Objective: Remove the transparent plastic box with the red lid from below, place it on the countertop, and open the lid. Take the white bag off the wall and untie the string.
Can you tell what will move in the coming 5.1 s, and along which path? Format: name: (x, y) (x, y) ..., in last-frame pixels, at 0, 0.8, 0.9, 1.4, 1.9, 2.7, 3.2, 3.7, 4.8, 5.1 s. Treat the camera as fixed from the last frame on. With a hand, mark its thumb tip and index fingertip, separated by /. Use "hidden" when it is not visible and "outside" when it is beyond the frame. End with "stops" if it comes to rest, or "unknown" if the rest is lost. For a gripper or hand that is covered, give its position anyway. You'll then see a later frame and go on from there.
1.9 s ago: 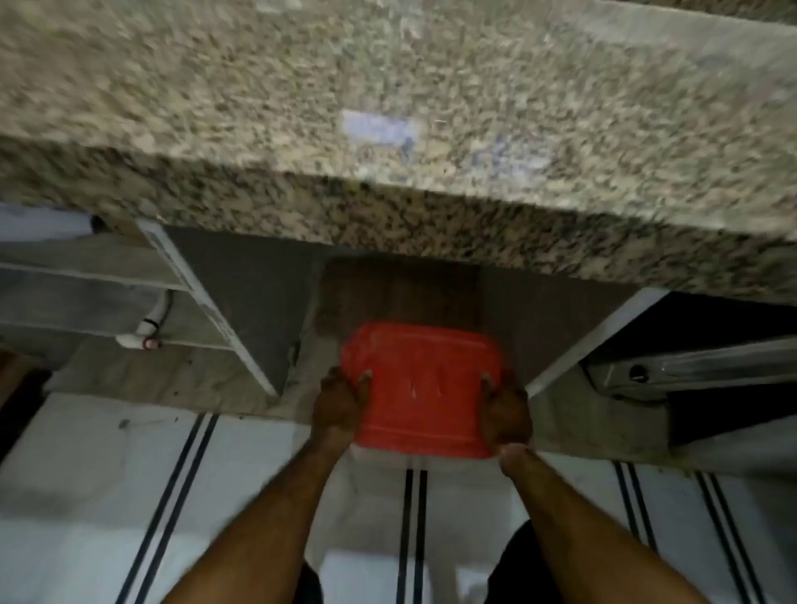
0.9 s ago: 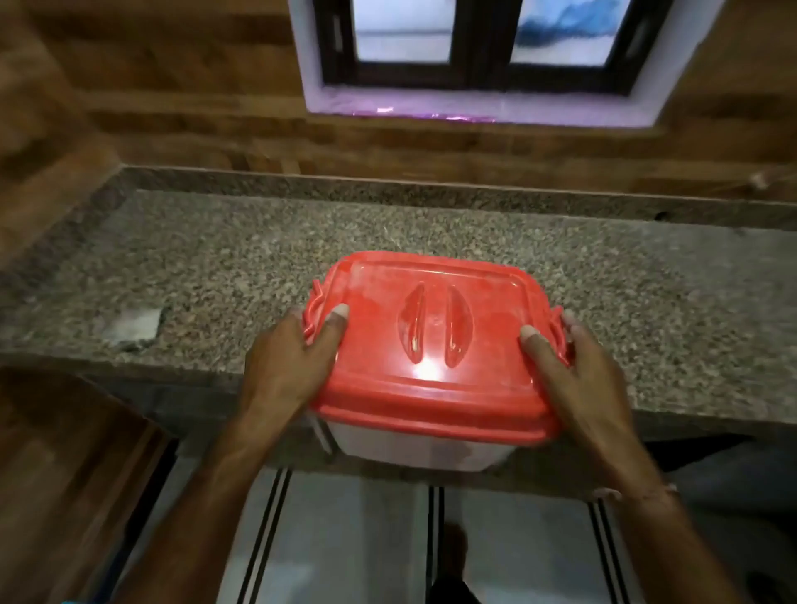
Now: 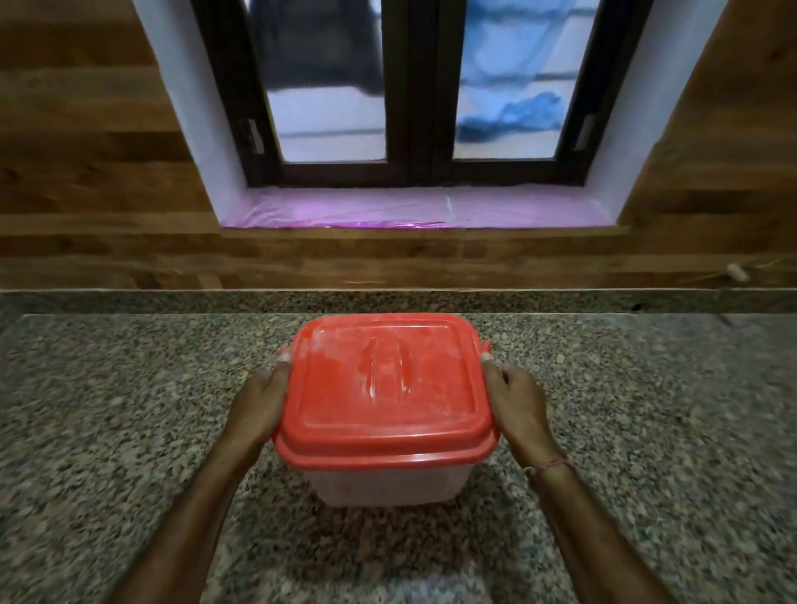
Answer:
clear plastic box: (387, 433) (378, 419) stops
red plastic lid: (386, 386) (387, 388) (386, 386) (384, 373) (496, 354) (544, 435) (542, 425) stops
left hand: (285, 349)/(304, 401) (295, 357)/(267, 335) (298, 356)/(263, 334) (309, 350)/(277, 320) (427, 316)/(401, 287) (540, 379)/(493, 333) (543, 376)/(495, 335) (361, 366)/(319, 326) outside unknown
right hand: (485, 355)/(482, 392) (466, 364)/(456, 358) (460, 362)/(464, 351) (442, 356)/(465, 336) (570, 355)/(578, 343) (617, 434)/(636, 423) (610, 435)/(631, 418) (466, 329)/(473, 303) outside outside

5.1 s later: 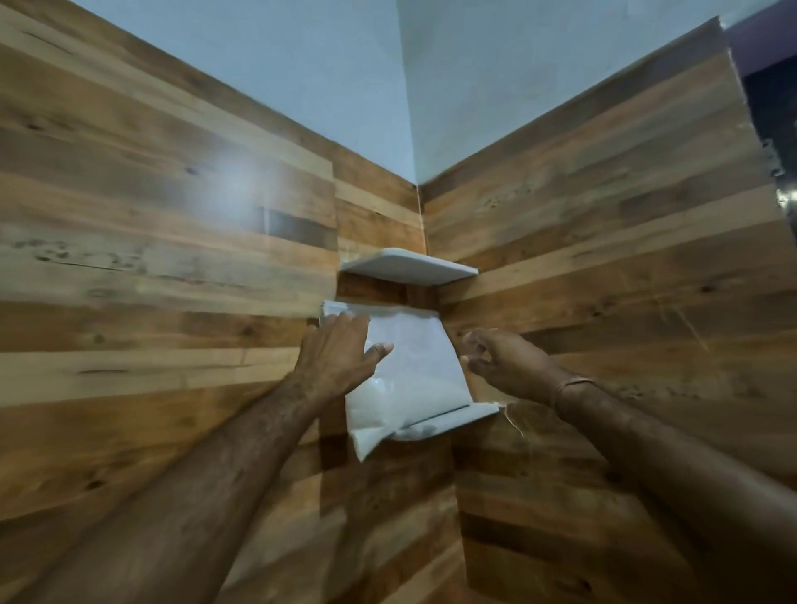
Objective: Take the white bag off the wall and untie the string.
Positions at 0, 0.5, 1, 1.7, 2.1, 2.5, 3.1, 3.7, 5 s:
white plastic bag: (401, 371) (433, 387) (449, 377) outside outside outside outside outside outside
left hand: (389, 341)/(363, 322) (367, 309)/(349, 301) (379, 306)/(365, 301) outside unknown
right hand: (463, 358)/(466, 347) (401, 320)/(388, 299) (436, 313)/(441, 308) outside outside unknown

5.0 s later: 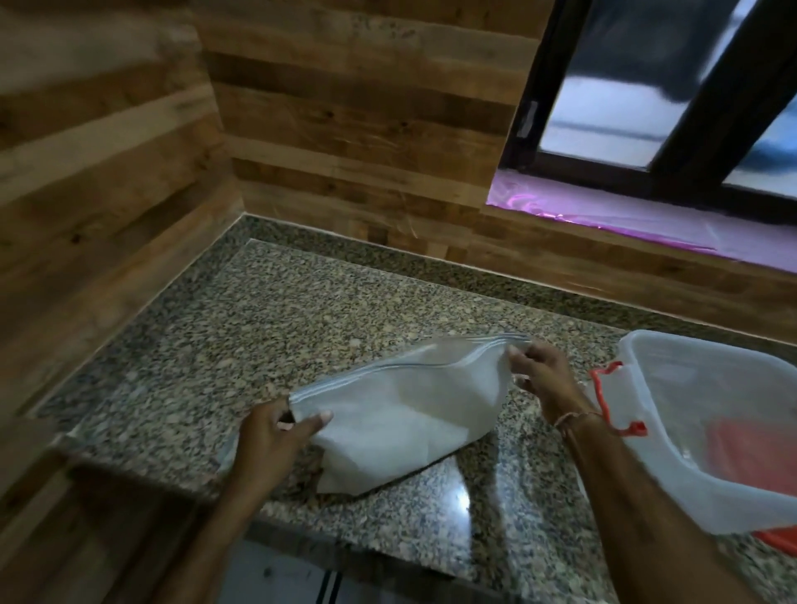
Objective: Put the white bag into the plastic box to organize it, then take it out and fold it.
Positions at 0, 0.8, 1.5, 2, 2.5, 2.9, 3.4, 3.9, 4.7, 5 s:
white plastic bag: (405, 411) (412, 418) (426, 442) (414, 446) (403, 451) (394, 437) (605, 295) (778, 361) (752, 376) (762, 380)
left hand: (328, 415)/(294, 440) (312, 418)/(321, 428) (315, 454)/(322, 439) (317, 412)/(332, 439) (347, 452)/(352, 449) (344, 443)/(353, 438) (567, 286)/(540, 265) (729, 384)/(711, 346) (691, 361)/(647, 332) (704, 379)/(669, 335)
right hand: (506, 348)/(502, 353) (515, 371)/(509, 379) (525, 388)/(515, 378) (479, 384)/(500, 412) (458, 417)/(458, 421) (467, 389)/(470, 405) (698, 264)/(690, 266) outside outside outside

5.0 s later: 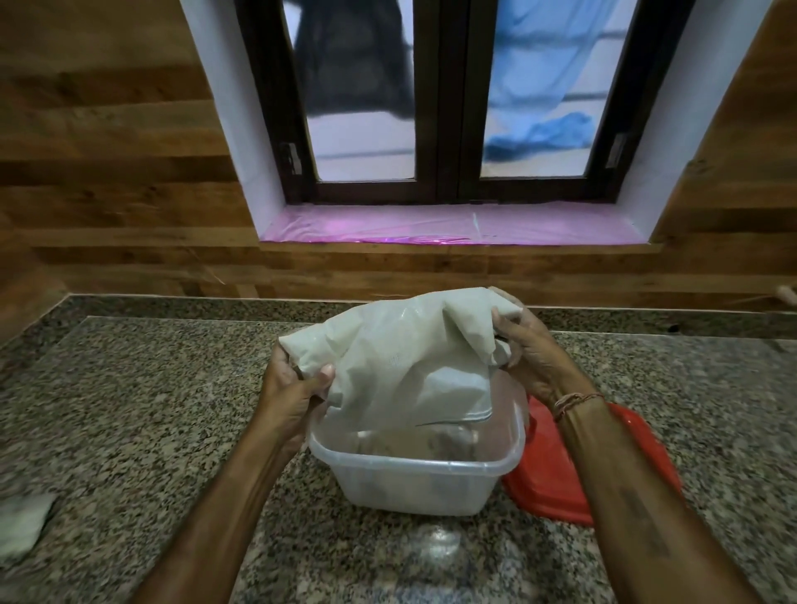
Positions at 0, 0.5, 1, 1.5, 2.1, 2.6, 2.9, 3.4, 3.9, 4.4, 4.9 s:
white plastic bag: (405, 357) (406, 370) (409, 368) (406, 379) (402, 383) (409, 385) (410, 388) (403, 386) (398, 372) (391, 378) (405, 374)
left hand: (337, 369)/(314, 334) (330, 343)/(309, 320) (324, 326)/(303, 305) (336, 332)/(315, 312) (321, 335)/(304, 312) (323, 323)/(301, 305) (303, 314)/(316, 319) (401, 308)/(397, 299) (377, 299)/(377, 305) (431, 288)/(424, 277) (432, 272)/(435, 281)
right hand: (486, 314)/(484, 296) (493, 307)/(492, 302) (508, 299)/(507, 291) (480, 312)/(487, 309) (455, 320)/(467, 315) (464, 316)/(475, 320) (469, 321)/(478, 325) (432, 305)/(444, 300) (482, 324)/(480, 312) (437, 358)/(448, 324) (485, 361)/(493, 374)

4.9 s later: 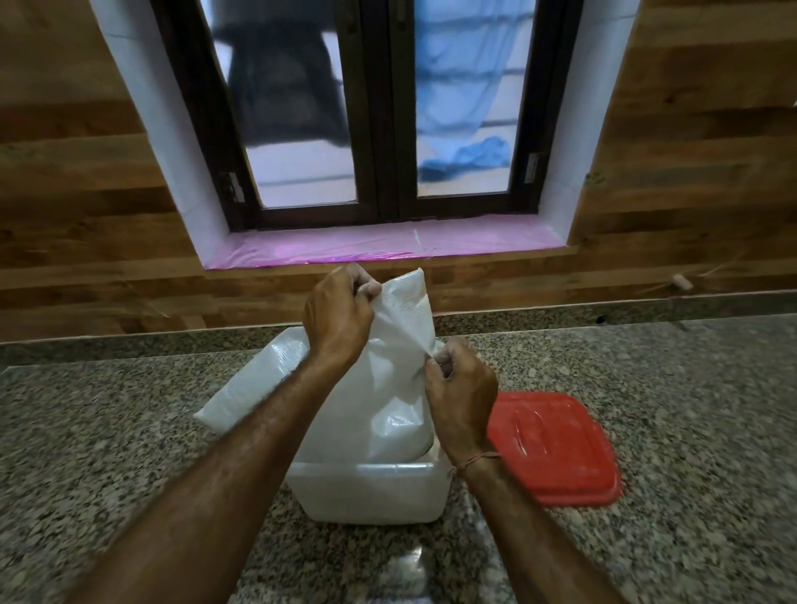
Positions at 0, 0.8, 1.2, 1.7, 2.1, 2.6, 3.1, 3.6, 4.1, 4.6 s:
white plastic bag: (355, 380) (346, 394) (345, 396) (358, 393) (354, 384) (362, 370) (365, 378) (368, 367) (372, 375) (369, 378)
left hand: (373, 282)/(375, 290) (392, 311)/(394, 314) (340, 341)/(325, 341) (342, 328)/(327, 315) (311, 318)/(296, 295) (316, 391)/(305, 373) (308, 346)/(276, 321) (340, 392)/(335, 386) (331, 381)/(314, 381) (311, 350)/(306, 345)
right hand: (429, 359)/(436, 370) (406, 334)/(440, 283) (421, 316)/(422, 324) (374, 328)/(375, 315) (348, 311)/(354, 309) (355, 285)/(373, 299) (345, 281)/(367, 302) (368, 278)/(386, 298) (359, 283)/(366, 290) (348, 290)/(352, 292)

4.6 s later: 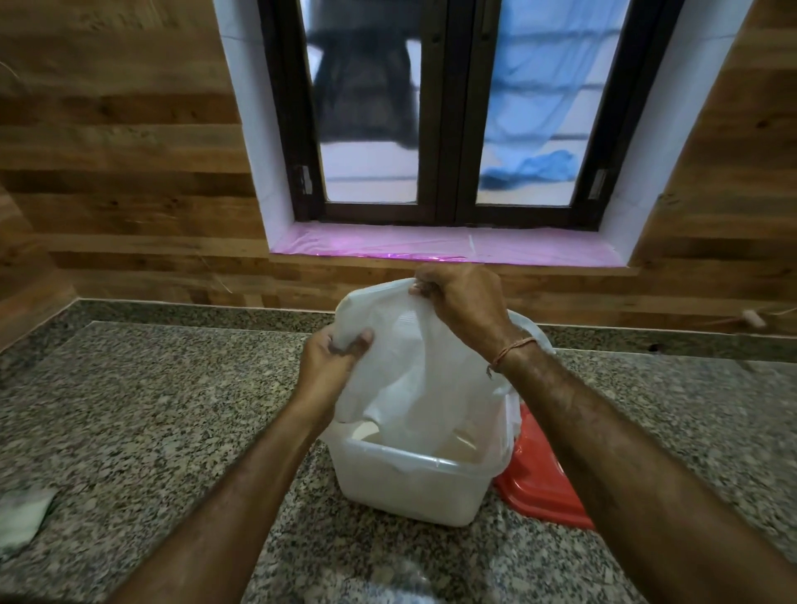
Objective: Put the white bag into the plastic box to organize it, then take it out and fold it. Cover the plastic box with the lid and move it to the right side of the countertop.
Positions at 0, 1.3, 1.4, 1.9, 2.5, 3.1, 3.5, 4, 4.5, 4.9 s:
white plastic bag: (423, 367) (406, 349) (405, 351) (416, 342) (414, 331) (375, 284) (207, 348) (206, 442) (213, 447) (213, 447)
left hand: (373, 333)/(367, 329) (340, 323)/(337, 323) (341, 323)/(337, 323) (343, 320)/(339, 321) (342, 334)/(317, 318) (307, 297)/(298, 277) (139, 375)/(140, 364) (138, 477)/(120, 453) (174, 418)/(148, 394) (306, 350)/(280, 310)
right hand: (414, 281)/(417, 284) (483, 323)/(480, 315) (477, 337)/(481, 324) (476, 331)/(480, 318) (476, 345)/(472, 330) (437, 264)/(439, 272) (260, 325)/(273, 330) (281, 425)/(295, 418) (250, 390)/(273, 365) (354, 319)/(373, 292)

